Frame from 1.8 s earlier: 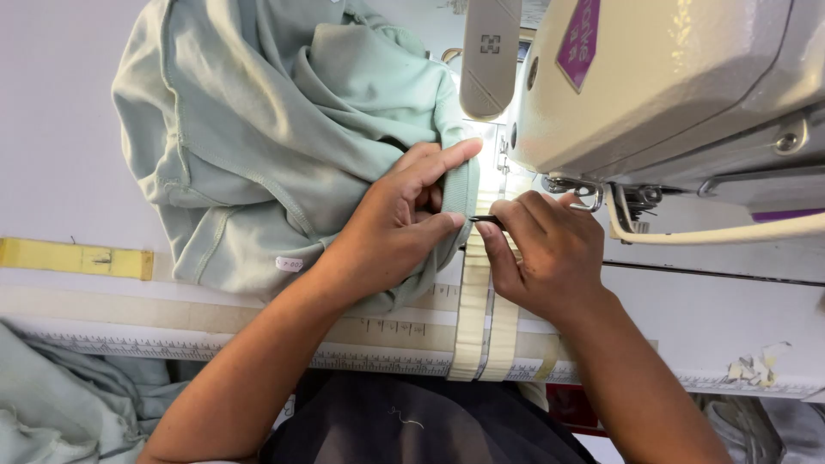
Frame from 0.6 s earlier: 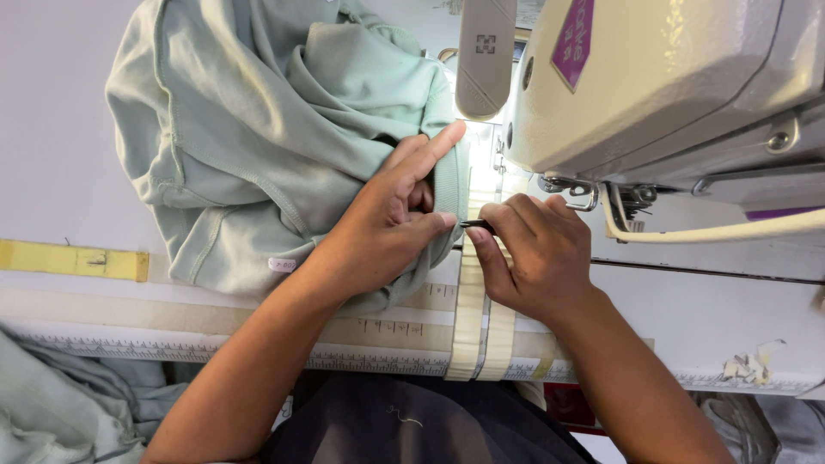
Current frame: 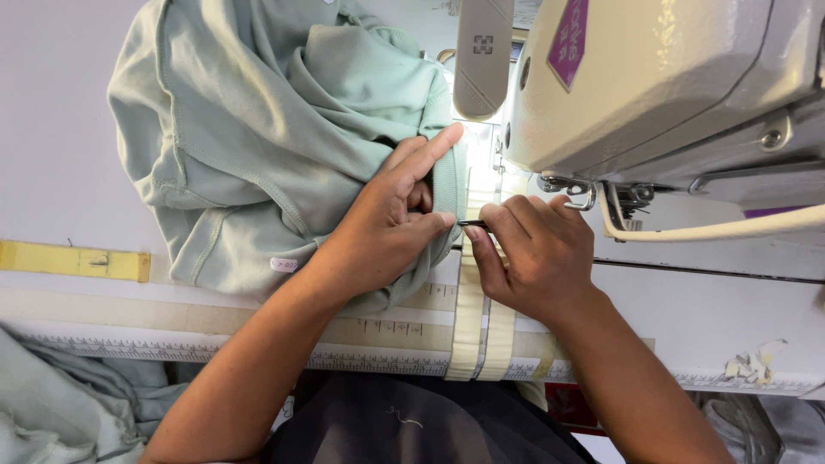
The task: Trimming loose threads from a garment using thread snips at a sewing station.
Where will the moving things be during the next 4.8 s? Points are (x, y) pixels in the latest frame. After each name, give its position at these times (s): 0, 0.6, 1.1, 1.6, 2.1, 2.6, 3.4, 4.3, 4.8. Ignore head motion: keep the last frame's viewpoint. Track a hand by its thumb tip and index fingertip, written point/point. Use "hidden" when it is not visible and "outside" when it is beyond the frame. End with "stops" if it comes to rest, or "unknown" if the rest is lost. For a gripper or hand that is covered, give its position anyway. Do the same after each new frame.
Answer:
mint green shirt: (284, 142) (283, 143) (284, 139) (284, 142) (284, 141) (282, 137) (229, 217) (325, 236) (339, 229)
black thread snips: (481, 224) (480, 228) (487, 220) (484, 217) (478, 223) (468, 232) (474, 315) (529, 304) (469, 431)
left hand: (452, 220)/(461, 124) (459, 218)/(471, 137) (446, 209)/(470, 158) (446, 209)/(473, 161) (442, 217)/(476, 169) (446, 211)/(476, 161) (370, 319)/(379, 253) (453, 330)/(476, 325) (450, 264)/(481, 206)
right hand: (473, 223)/(489, 223) (476, 230)/(483, 232) (482, 223)/(489, 221) (477, 217)/(490, 218) (472, 224)/(484, 222) (465, 233)/(481, 242) (417, 320)/(439, 341) (469, 307)/(471, 330) (472, 434)/(415, 397)

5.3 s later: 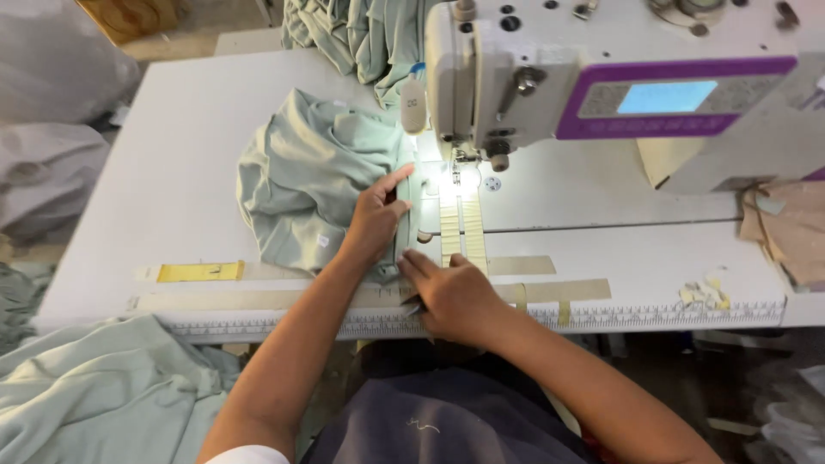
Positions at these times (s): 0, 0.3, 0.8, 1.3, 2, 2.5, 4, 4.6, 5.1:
mint green shirt: (325, 178) (320, 153) (327, 166) (327, 164) (327, 165) (326, 145) (327, 162) stops
black thread snips: (415, 307) (448, 202) (447, 194) (444, 190) (442, 193) (457, 194) (445, 191) stops
left hand: (407, 203)/(412, 163) (413, 185)/(413, 146) (422, 196)/(427, 162) (422, 193)/(426, 153) (423, 197)/(429, 155) (413, 182)/(422, 130) (420, 195)/(433, 159) stops
right hand: (425, 305)/(398, 258) (428, 222)/(433, 185) (437, 198)/(444, 185) (436, 189)/(448, 185) (433, 192)/(444, 190) (427, 196)/(449, 203) (438, 190)/(448, 188) stops

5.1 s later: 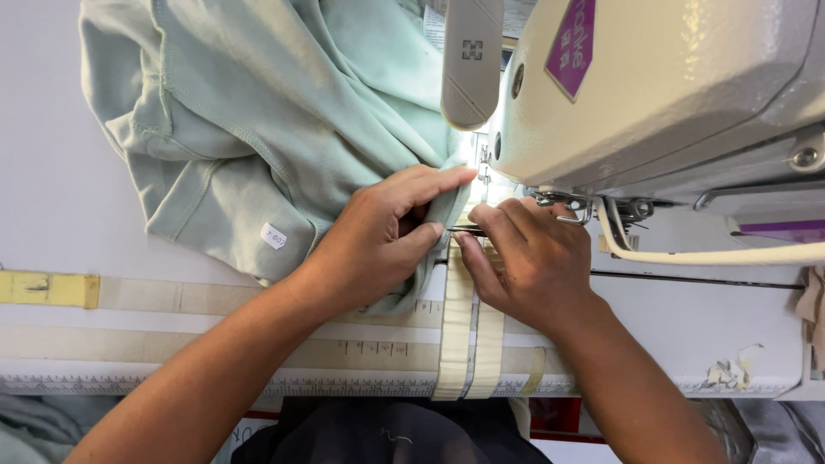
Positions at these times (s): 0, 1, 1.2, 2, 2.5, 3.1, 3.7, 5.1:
mint green shirt: (275, 135) (276, 133) (277, 135) (278, 131) (277, 133) (279, 114) (269, 153) (315, 258)
black thread snips: (473, 231) (469, 230) (459, 238) (476, 228) (472, 232) (500, 232) (543, 297) (383, 401)
left hand: (431, 229)/(475, 172) (429, 233)/(479, 177) (438, 228)/(478, 170) (441, 228)/(468, 157) (435, 233)/(475, 163) (451, 225)/(481, 152) (404, 322)/(438, 231) (282, 210)/(325, 112)
right hand: (463, 229)/(478, 220) (463, 230)/(473, 225) (461, 239)/(473, 236) (468, 228)/(477, 222) (465, 232)/(473, 227) (456, 228)/(481, 250) (490, 271)/(490, 226) (390, 388)/(343, 330)

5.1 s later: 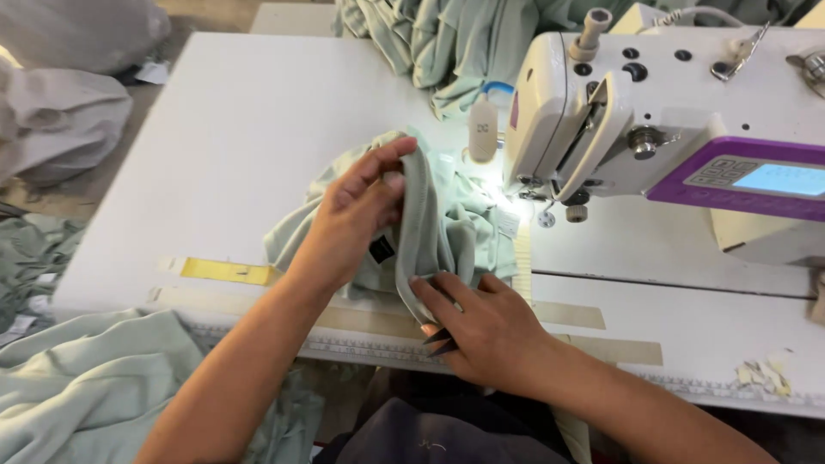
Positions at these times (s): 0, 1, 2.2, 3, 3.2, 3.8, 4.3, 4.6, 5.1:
mint green shirt: (406, 219) (379, 207) (378, 198) (445, 254) (445, 254) (445, 254) (445, 254) (453, 250) (450, 239)
black thread snips: (441, 343) (483, 211) (516, 262) (569, 281) (542, 287) (522, 284) (657, 285) stops
left hand: (398, 179)/(416, 146) (449, 225)/(461, 176) (442, 192)/(463, 153) (484, 238)/(477, 255) (499, 242)/(496, 254) (512, 259)/(500, 270) (474, 220)/(482, 233) (206, 233)/(220, 235) (431, 215)/(442, 243)
right hand: (446, 345)/(416, 281) (480, 213)/(482, 209) (510, 281)/(506, 273) (549, 291)/(516, 276) (518, 293)/(521, 301) (523, 289)/(531, 314) (478, 342)/(487, 247) (559, 266)/(543, 272) (494, 304)/(490, 257)

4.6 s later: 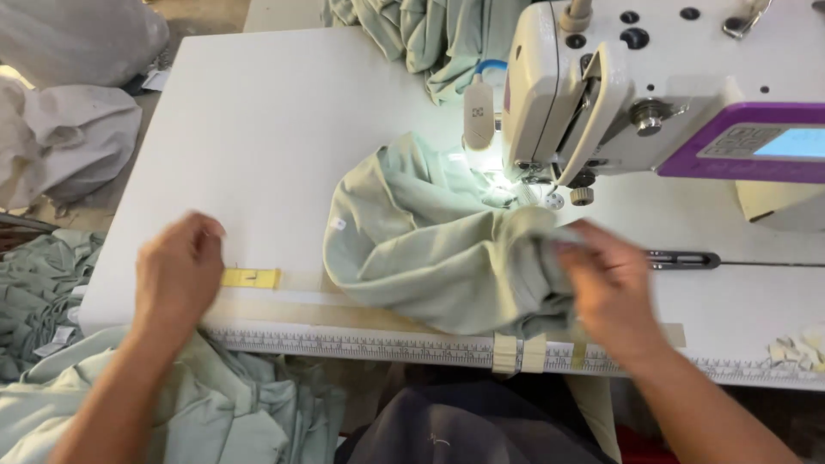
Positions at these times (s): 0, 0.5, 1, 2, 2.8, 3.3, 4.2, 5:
mint green shirt: (438, 245) (424, 236) (420, 239) (429, 233) (406, 215) (385, 197) (381, 199) (375, 209)
left hand: (207, 240)/(221, 241) (421, 209)/(435, 237) (412, 205)/(405, 245) (407, 195)/(408, 229) (391, 196)/(361, 243) (392, 196)/(357, 162) (403, 210)/(377, 183) (444, 239)/(439, 209)
right hand: (560, 251)/(543, 259) (491, 295)/(484, 248) (529, 277)/(522, 290) (532, 284)/(524, 255) (580, 326)/(579, 348) (440, 257)/(436, 263) (489, 237)/(478, 239) (488, 222)/(482, 228)

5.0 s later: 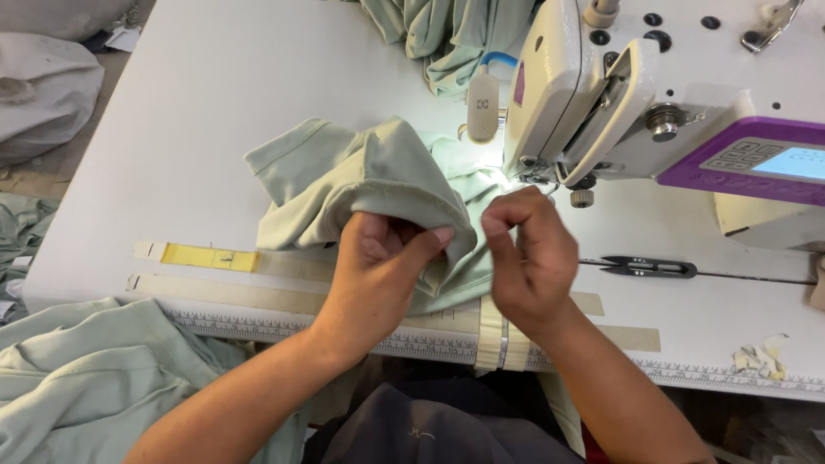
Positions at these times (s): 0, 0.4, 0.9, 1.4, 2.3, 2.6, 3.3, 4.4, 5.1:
mint green shirt: (387, 193) (386, 193) (384, 200) (384, 214) (402, 207) (398, 209) (335, 176) (247, 148) (399, 197)
left hand: (444, 230)/(440, 198) (461, 234)/(443, 259) (461, 253)/(469, 256) (469, 280)/(464, 292) (457, 266)/(454, 275) (475, 281)/(467, 286) (251, 186)/(233, 211) outside (353, 195)/(340, 223)
right hand: (495, 215)/(487, 221) (460, 221)/(466, 217) (495, 212)/(488, 217) (525, 213)/(506, 226) (562, 252)/(547, 256) (509, 250)/(511, 245) (386, 277)/(392, 277) (348, 225)/(355, 211) (411, 274)/(425, 222)

